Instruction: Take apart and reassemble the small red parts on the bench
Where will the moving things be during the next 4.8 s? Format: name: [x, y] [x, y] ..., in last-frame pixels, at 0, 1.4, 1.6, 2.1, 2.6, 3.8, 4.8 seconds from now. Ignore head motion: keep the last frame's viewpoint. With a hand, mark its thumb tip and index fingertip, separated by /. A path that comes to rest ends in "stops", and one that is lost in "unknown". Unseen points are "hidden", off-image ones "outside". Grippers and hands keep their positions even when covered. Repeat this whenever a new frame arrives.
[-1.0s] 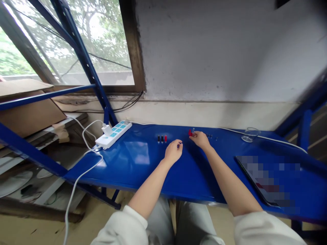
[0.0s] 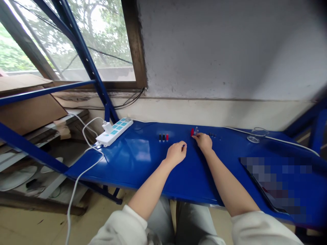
small red part: [167, 137] [183, 139] [182, 137] [181, 136] [179, 137] [181, 142] [193, 137]
left hand: [186, 146]/[187, 146] [180, 137]/[181, 137] [179, 136]/[180, 135] [180, 136]/[180, 134] [176, 133]/[176, 135] [179, 138]/[181, 139] [187, 148]/[189, 150]
right hand: [193, 136]/[195, 137] [189, 135]/[187, 145] [188, 135]/[187, 142] [187, 137]/[186, 136] [184, 140]/[184, 140] [181, 145]/[181, 145] [192, 139]/[193, 141]

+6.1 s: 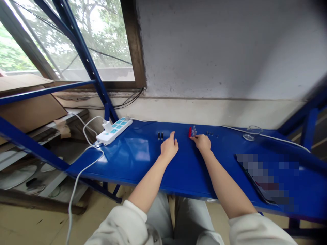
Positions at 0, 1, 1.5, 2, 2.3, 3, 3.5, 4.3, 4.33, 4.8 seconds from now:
small black part: [162, 135] [170, 139] [177, 135] [178, 134] [177, 133] [171, 134] [180, 140] [189, 136] stops
clear plastic cap: hidden hidden hidden [182, 134] [182, 135] [184, 136] [196, 139] stops
left hand: [176, 140]/[174, 132] [169, 141]/[172, 138] [180, 138]/[180, 134] [179, 135]/[179, 133] [178, 134]/[178, 133] [176, 132]/[175, 133] [184, 142]/[183, 141] [191, 138]/[189, 139] stops
right hand: [191, 137]/[194, 139] [185, 138]/[185, 141] [185, 133]/[185, 142] [185, 134]/[185, 140] [185, 136]/[183, 136] [188, 140]/[187, 138] [195, 140]/[196, 140] stops

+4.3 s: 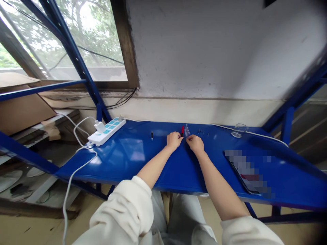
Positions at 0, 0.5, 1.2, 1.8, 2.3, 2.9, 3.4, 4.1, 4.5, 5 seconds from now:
small black part: [152, 135] [152, 135] [153, 133] [167, 132] [169, 134] [169, 134] [170, 133] [168, 133] [168, 133] [164, 135]
left hand: [183, 137]/[181, 138] [182, 139]/[180, 138] [159, 133]/[152, 131] [170, 134]/[171, 131] [168, 133]/[169, 131] [168, 133]/[168, 132] [168, 133]/[169, 131] [167, 133]/[167, 130] [166, 132]/[167, 130] [163, 129]/[164, 136]
right hand: [187, 139]/[187, 140] [187, 139]/[188, 139] [177, 141]/[183, 148] [173, 135]/[170, 140] [172, 138]/[173, 139] [175, 135]/[174, 139] [176, 135]/[175, 136] [175, 136]/[174, 135] stops

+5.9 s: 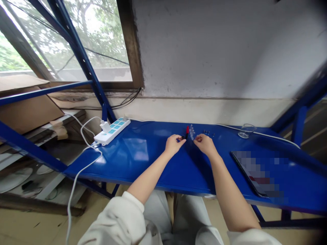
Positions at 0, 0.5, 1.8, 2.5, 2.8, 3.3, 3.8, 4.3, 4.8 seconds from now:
small black part: [182, 138] [185, 139] [172, 134] [172, 134] [171, 134] [170, 133] [177, 134] stops
left hand: [185, 139]/[183, 140] [188, 142]/[185, 142] [169, 135]/[169, 134] [168, 134]/[167, 133] [167, 134]/[167, 133] [168, 134]/[169, 131] [175, 138]/[177, 130] stops
right hand: [195, 140]/[196, 140] [193, 142]/[193, 142] [179, 139]/[180, 140] [178, 141]/[179, 141] [178, 141]/[179, 142] [177, 142]/[178, 143] [179, 139]/[180, 140] stops

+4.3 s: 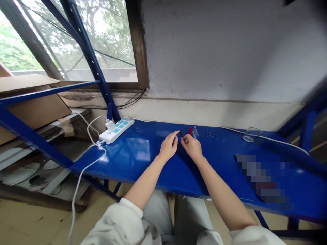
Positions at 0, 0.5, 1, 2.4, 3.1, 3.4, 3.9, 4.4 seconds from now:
small black part: [180, 134] [180, 134] [182, 134] [159, 133] stops
clear plastic cap: hidden hidden hidden [182, 139] [197, 141] stops
left hand: [177, 139]/[180, 131] [177, 139]/[180, 131] [176, 140]/[181, 132] [160, 136]/[159, 136] [159, 137]/[158, 137] [159, 137]/[158, 137] [161, 134]/[156, 131] [189, 143]/[193, 134]
right hand: [182, 139]/[183, 140] [182, 139]/[183, 140] [183, 139]/[184, 140] [181, 139]/[180, 137] [198, 142]/[201, 141] [196, 143]/[198, 142] stops

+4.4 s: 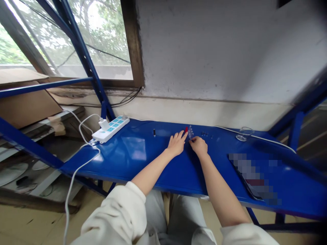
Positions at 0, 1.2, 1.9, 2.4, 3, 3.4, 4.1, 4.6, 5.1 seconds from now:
small black part: [185, 135] [178, 136] [176, 136] [179, 138] [178, 138] [169, 127] [157, 133] stops
left hand: [184, 142]/[189, 133] [176, 138]/[176, 136] [177, 138]/[178, 130] [179, 140]/[180, 137] [179, 138]/[180, 137] [169, 124]/[170, 123] [158, 131]/[157, 131] stops
right hand: [190, 141]/[191, 141] [183, 142]/[183, 143] [183, 142]/[184, 142] [183, 141]/[182, 140] [177, 142]/[179, 145] [176, 139]/[177, 138] [177, 140]/[176, 140] [178, 140]/[177, 141] [183, 141]/[183, 142]

